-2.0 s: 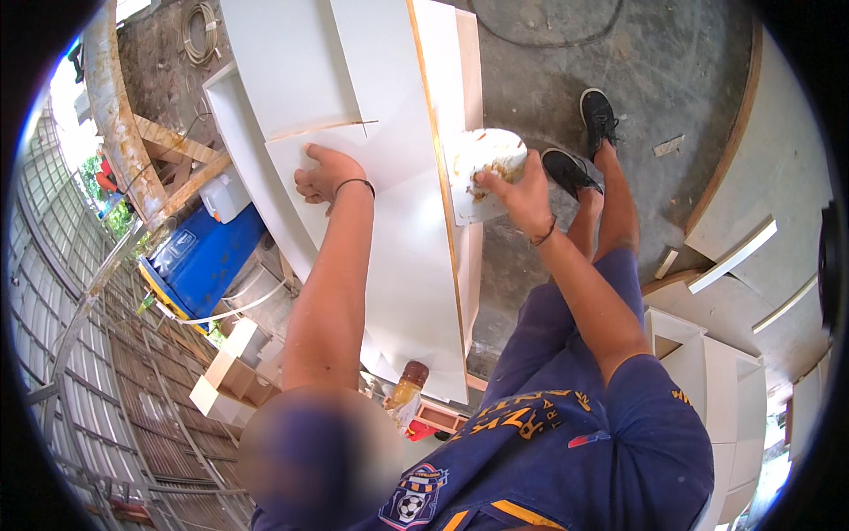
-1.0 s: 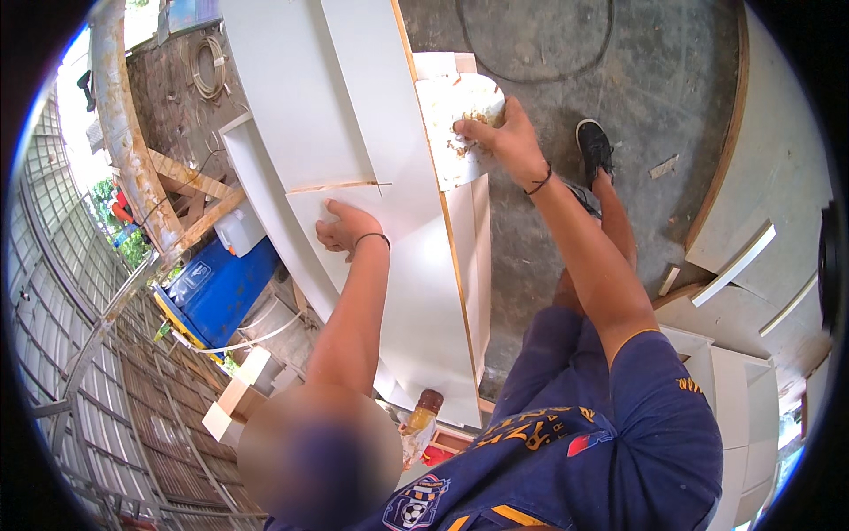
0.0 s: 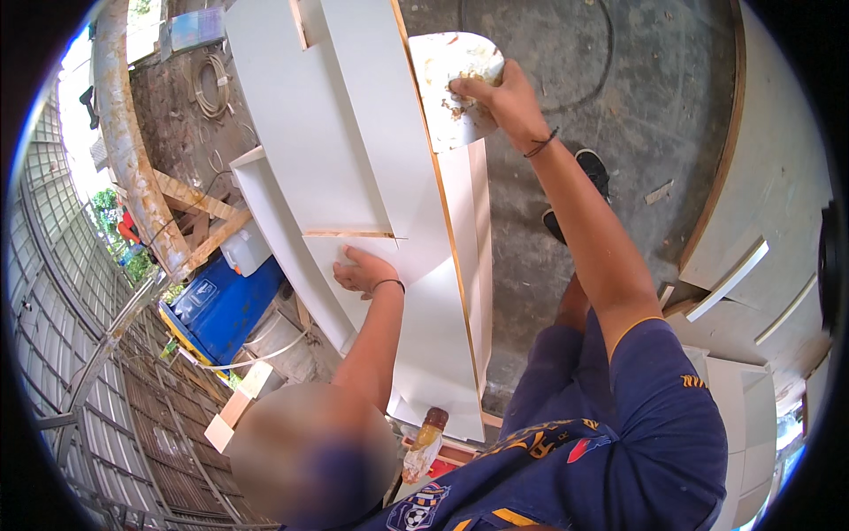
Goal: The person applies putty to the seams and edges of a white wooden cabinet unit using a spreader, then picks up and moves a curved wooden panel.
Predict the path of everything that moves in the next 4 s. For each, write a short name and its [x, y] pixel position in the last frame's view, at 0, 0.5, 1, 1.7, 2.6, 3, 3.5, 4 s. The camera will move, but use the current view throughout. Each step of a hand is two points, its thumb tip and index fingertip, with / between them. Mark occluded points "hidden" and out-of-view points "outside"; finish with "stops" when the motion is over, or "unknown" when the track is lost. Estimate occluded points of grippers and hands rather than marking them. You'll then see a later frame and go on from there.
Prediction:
white glue-stained spreader: [454, 88] [442, 65] [440, 31] outside [619, 200] [452, 381] [392, 494] [358, 529]
wrapped plastic glue bottle: [424, 445] [424, 445] [424, 445] [424, 445] [424, 445] [424, 445] [420, 416] [384, 471]
left hand: [343, 247]/[336, 265] [344, 249]/[337, 269] [346, 252]/[338, 270] [349, 252]/[341, 270] [443, 288]/[417, 281] [459, 403]/[462, 404] [421, 429]/[415, 437] [407, 466]/[373, 466]
right hand: [456, 88]/[485, 78] [442, 60]/[473, 53] [438, 23]/[468, 18] outside [659, 237]/[630, 223] [493, 434]/[472, 392] [413, 526]/[383, 503] outside

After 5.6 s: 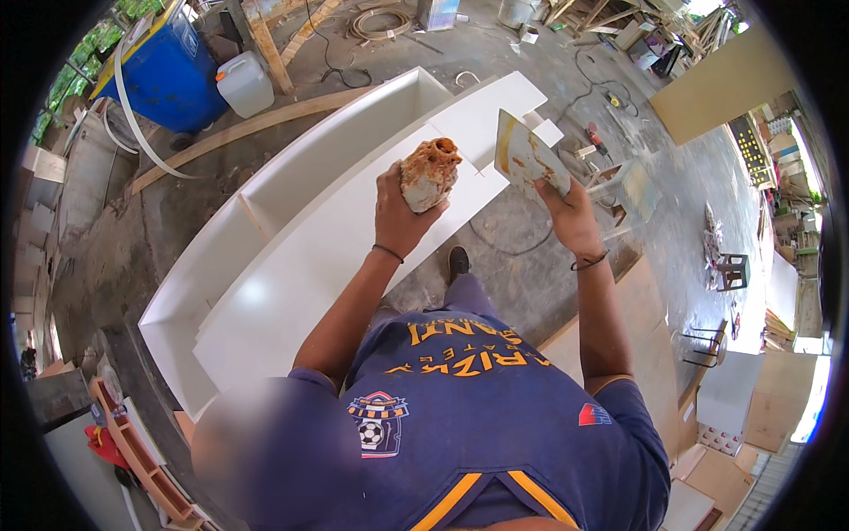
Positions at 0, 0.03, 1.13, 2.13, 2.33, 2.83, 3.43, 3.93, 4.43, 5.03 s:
white glue-stained spreader: [529, 157] [531, 151] [487, 88] [493, 70] [493, 70] [493, 70] hidden hidden hidden hidden
wrapped plastic glue bottle: [427, 175] [435, 169] [483, 110] [480, 95] [480, 95] [480, 95] [480, 95] hidden hidden hidden
white panel with long notch and glued edge: [342, 252] [342, 252] [342, 252] [361, 252] [363, 263] [360, 271] [372, 265] [310, 248] [303, 217] [252, 153]
left hand: [444, 203]/[400, 162] [449, 198]/[406, 158] [489, 125]/[460, 104] [349, 318]/[357, 322] [358, 321]/[363, 321] [360, 322]/[363, 320] [368, 317]/[374, 313] [355, 288]/[362, 286] [377, 276]/[384, 278] [398, 302]/[389, 302]
right hand: [538, 182]/[533, 165] [541, 175]/[535, 159] [503, 106]/[484, 85] [358, 186]/[351, 166] [358, 199]/[355, 178] [364, 204]/[364, 184] [375, 203]/[383, 178] [374, 163]/[394, 149] [409, 138]/[435, 134] [422, 131]/[434, 124]

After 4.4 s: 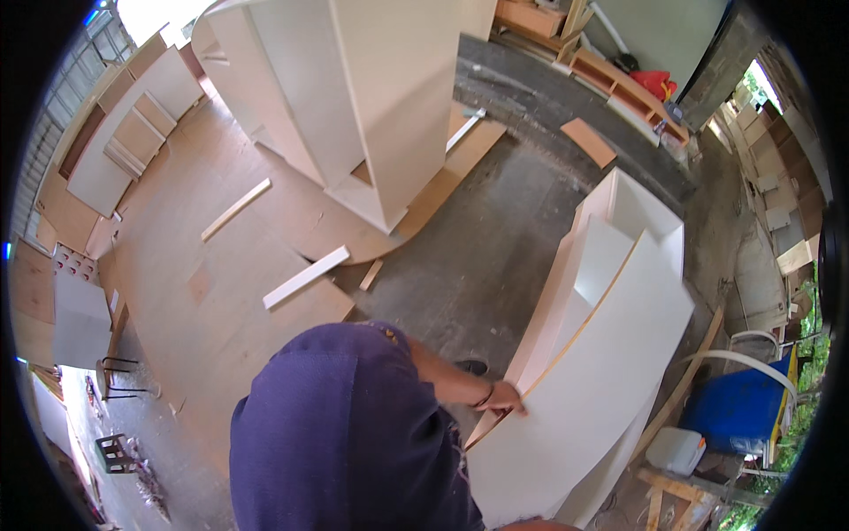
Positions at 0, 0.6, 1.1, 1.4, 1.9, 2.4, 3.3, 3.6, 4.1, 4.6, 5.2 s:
white panel with long notch and glued edge: [584, 405] [648, 447] [686, 283] [615, 126] outside outside outside outside [383, 1] [387, 6] outside
left hand: [523, 413]/[514, 412] [544, 444]/[541, 431] [433, 287]/[427, 278] [302, 149]/[322, 153] [228, 53]/[251, 49] outside outside outside/[261, 1] outside/[258, 5] [240, 3]/[247, 10] [233, 6]/[251, 3]
right hand: [531, 515]/[508, 527] outside [575, 474]/[578, 480] [613, 409]/[630, 413] [600, 8]/[636, 49] outside outside outside outside outside outside

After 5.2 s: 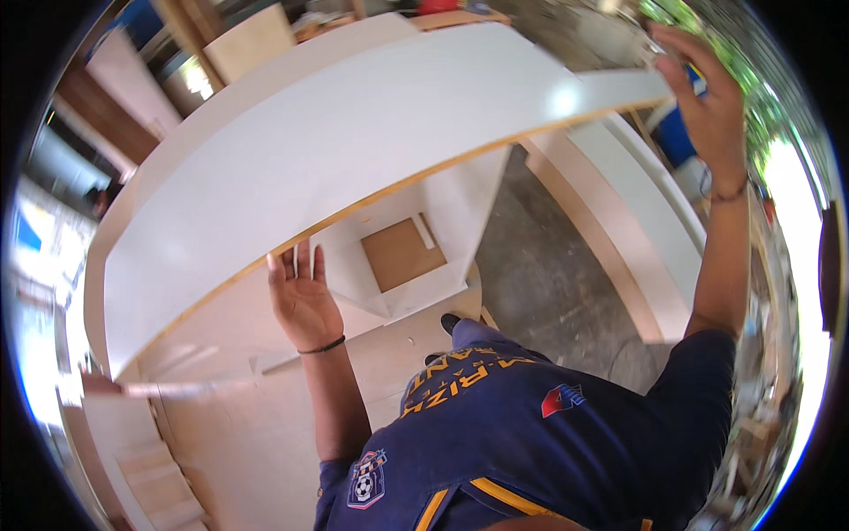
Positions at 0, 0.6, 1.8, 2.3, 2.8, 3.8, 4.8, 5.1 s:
white glue-stained spreader: hidden [747, 313] [747, 313] [747, 313] [742, 315] [766, 335] [759, 364] [750, 379]
wrapped plastic glue bottle: hidden [723, 318] [723, 318] [723, 318] [721, 314] [741, 339] [719, 373] [711, 386]
white panel with long notch and glued edge: [345, 139] [583, 73] stops
white panel with short corner notch: [643, 199] [643, 199] [643, 199] [643, 199] [643, 199] [689, 272] [705, 268] [711, 256]
left hand: [263, 269]/[272, 242] [398, 260]/[397, 240] [665, 310]/[661, 297] [643, 307]/[637, 284] [644, 301]/[652, 279] [646, 290]/[660, 282] [702, 251]/[699, 242] [704, 260]/[700, 250]
right hand: [651, 68]/[649, 48] [718, 418]/[730, 396] [719, 475]/[734, 468] [720, 365]/[715, 368] [719, 320]/[724, 326] [732, 351]/[744, 362] [713, 381]/[722, 398] [706, 400]/[713, 410]

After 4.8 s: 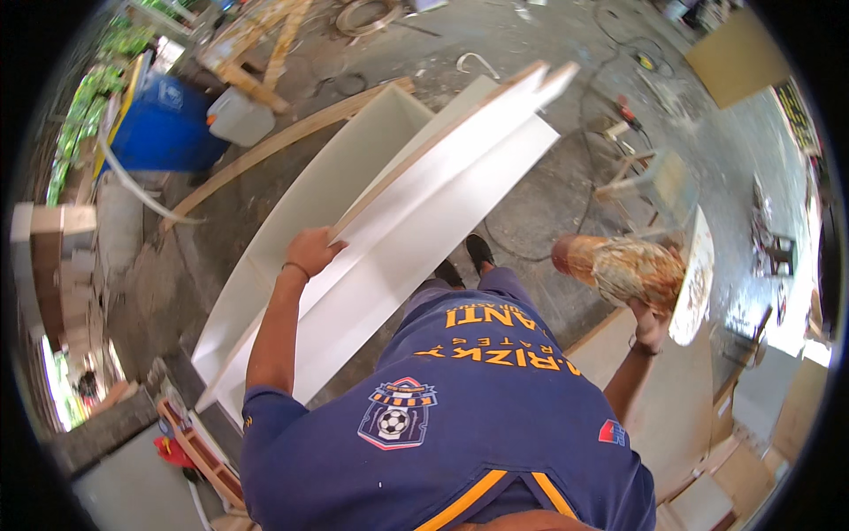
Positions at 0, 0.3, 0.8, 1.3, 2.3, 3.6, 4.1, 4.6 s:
white glue-stained spreader: [692, 279] [694, 279] [707, 270] [692, 290] [699, 290] [717, 342] [719, 333] [677, 351]
wrapped plastic glue bottle: [621, 268] [630, 262] [634, 254] [634, 267] [632, 300] [619, 291] [597, 304] [566, 286]
white panel with short corner notch: [378, 226] [365, 265] [341, 297] [362, 267] [421, 216] [434, 284] stops
left hand: [346, 242]/[329, 240] [364, 240]/[344, 235] [391, 219]/[367, 221] [383, 203]/[368, 203] [373, 199]/[359, 207] [620, 305]/[627, 256] [580, 328]/[587, 280] [545, 306]/[550, 252]
right hand: [630, 295]/[667, 255] [650, 291]/[673, 264] [647, 237]/[675, 203] [648, 255]/[685, 222] [640, 339]/[682, 308] [642, 321]/[671, 288] [705, 319]/[705, 305] [653, 325]/[650, 304]

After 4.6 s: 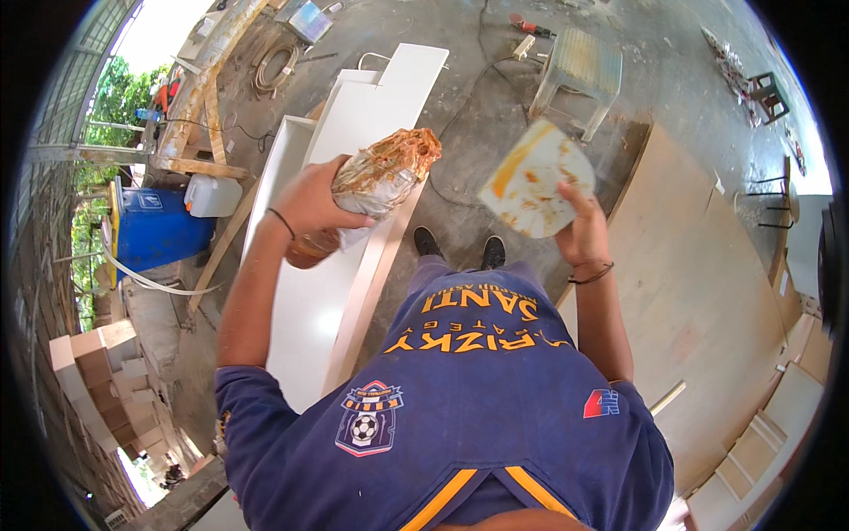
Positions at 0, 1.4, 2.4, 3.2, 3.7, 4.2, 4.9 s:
white glue-stained spreader: [536, 179] [468, 218] [469, 215] [476, 212] [496, 151] [460, 157] [551, 110]
wrapped plastic glue bottle: [369, 189] [351, 167] [352, 173] [359, 183] [361, 180] [374, 188] [420, 251]
left hand: [370, 219]/[359, 169] [331, 192]/[337, 140] [335, 200]/[337, 150] [333, 211]/[334, 157] [344, 214]/[340, 155] [369, 216]/[360, 171] [436, 280]/[398, 260]
right hand: [562, 185]/[553, 166] [485, 229]/[471, 200] [483, 230]/[470, 193] [488, 224]/[475, 188] [508, 173]/[508, 134] [468, 198]/[469, 153] [587, 143]/[564, 114]

